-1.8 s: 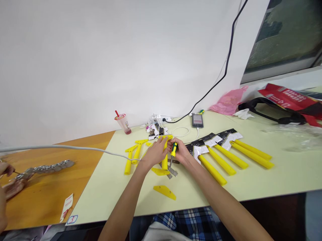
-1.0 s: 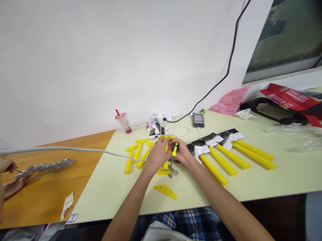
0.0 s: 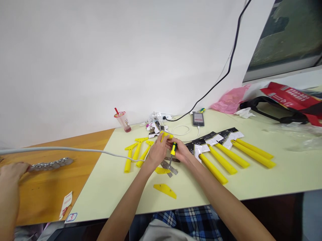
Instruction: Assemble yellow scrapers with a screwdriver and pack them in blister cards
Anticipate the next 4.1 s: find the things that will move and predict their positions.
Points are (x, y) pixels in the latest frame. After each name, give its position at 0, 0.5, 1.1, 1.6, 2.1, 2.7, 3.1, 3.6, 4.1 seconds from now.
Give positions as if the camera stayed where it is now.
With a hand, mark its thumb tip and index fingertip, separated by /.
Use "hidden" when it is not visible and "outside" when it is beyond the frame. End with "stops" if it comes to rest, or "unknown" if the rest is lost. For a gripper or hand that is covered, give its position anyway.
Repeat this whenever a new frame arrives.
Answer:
yellow scraper: (165, 137) (157, 141) (154, 150) (153, 151) (152, 151) (153, 151) (155, 151) (160, 156) (160, 157)
green and yellow screwdriver: (173, 151) (173, 151) (174, 150) (179, 137) (177, 143) (174, 144) (175, 143) (180, 143) (180, 143)
metal scraper blade: hidden (162, 140) (166, 138) (168, 135) (159, 134) (158, 134) (160, 135) (168, 143) (169, 144)
left hand: (163, 146)/(169, 136) (162, 142)/(159, 133) (156, 147)/(155, 139) (154, 147)/(153, 138) (152, 150)/(153, 139) (153, 149)/(154, 139) (155, 150)/(157, 139) (161, 158)/(167, 148) (161, 157)/(166, 148)
right hand: (168, 142)/(170, 137) (165, 140)/(169, 137) (167, 136)/(170, 137) (167, 135)/(171, 135) (169, 135)/(173, 138) (166, 134)/(166, 135) (167, 134)/(168, 137) (168, 141)/(170, 142) (167, 145)/(171, 145)

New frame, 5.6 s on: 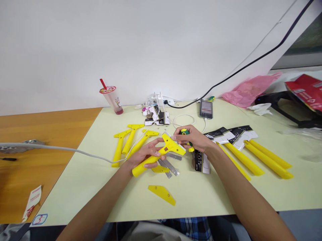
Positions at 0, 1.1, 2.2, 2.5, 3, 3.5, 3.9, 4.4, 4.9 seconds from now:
green and yellow screwdriver: (189, 141) (187, 140) (188, 141) (188, 141) (188, 141) (189, 130) (180, 136) stops
metal scraper blade: (174, 140) (169, 133) (171, 134) (170, 134) (170, 134) (168, 133) hidden hidden hidden
left hand: (160, 155)/(165, 141) (159, 149)/(161, 135) (158, 149)/(161, 136) (158, 149)/(161, 136) (158, 149)/(161, 136) (159, 146)/(159, 135) (162, 150)/(163, 137) stops
right hand: (172, 141)/(176, 140) (171, 132)/(173, 135) (172, 135)/(174, 136) (172, 135)/(173, 137) (172, 134)/(173, 136) (172, 126)/(174, 126) (165, 135)/(166, 136) (166, 136)/(166, 139) (166, 138)/(168, 139)

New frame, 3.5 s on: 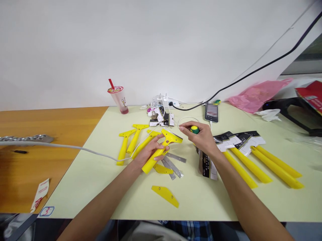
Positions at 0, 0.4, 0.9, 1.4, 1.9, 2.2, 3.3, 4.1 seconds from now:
green and yellow screwdriver: (195, 132) (186, 138) (184, 138) (185, 137) (185, 135) (172, 127) (171, 120) (158, 107)
metal scraper blade: (174, 134) hidden hidden hidden hidden hidden (173, 133) (168, 130)
left hand: (165, 147)/(165, 136) (167, 150)/(168, 138) (168, 151)/(168, 139) (169, 153)/(169, 140) (167, 151)/(167, 139) (162, 148)/(163, 135) (161, 147)/(161, 134) (161, 145)/(160, 134)
right hand: (179, 127)/(180, 128) (171, 136)/(172, 138) (171, 138)/(172, 140) (171, 139)/(173, 141) (169, 138)/(173, 139) (168, 134)/(168, 135) (162, 132)/(171, 128) (151, 109)/(154, 106)

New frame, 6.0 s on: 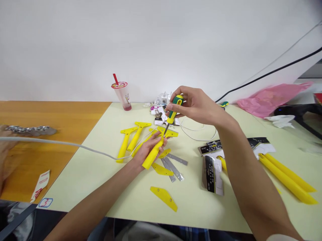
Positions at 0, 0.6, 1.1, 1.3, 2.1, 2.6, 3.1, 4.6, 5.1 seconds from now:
green and yellow screwdriver: (174, 112) (173, 116) (172, 117) (172, 117) (173, 117) (169, 122) (170, 120) (186, 112) (185, 114)
right hand: (164, 109)/(171, 104) (164, 118)/(167, 110) (162, 118)/(166, 111) (162, 119)/(167, 111) (163, 121)/(167, 112) (162, 134)/(164, 126) (162, 131)/(163, 123) (176, 117)/(183, 109) (174, 119)/(179, 110)

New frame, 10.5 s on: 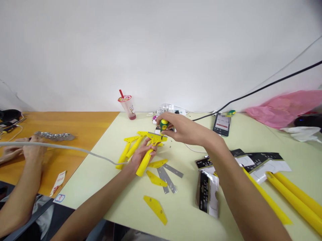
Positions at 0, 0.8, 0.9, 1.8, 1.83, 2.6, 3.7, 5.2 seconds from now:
green and yellow screwdriver: (164, 125) (161, 120) (162, 121) (157, 123) (157, 123) (160, 124) (158, 125) (156, 123)
metal scraper blade: (155, 135) (151, 131) (151, 132) (154, 133) (154, 134) (152, 131) (150, 132) (149, 132)
right hand: (164, 131)/(157, 127) (160, 123)/(155, 120) (161, 123)/(153, 120) (156, 127)/(145, 119) (156, 128)/(145, 119) (152, 133)/(154, 124) (158, 129)/(152, 124) (153, 129)/(149, 124)

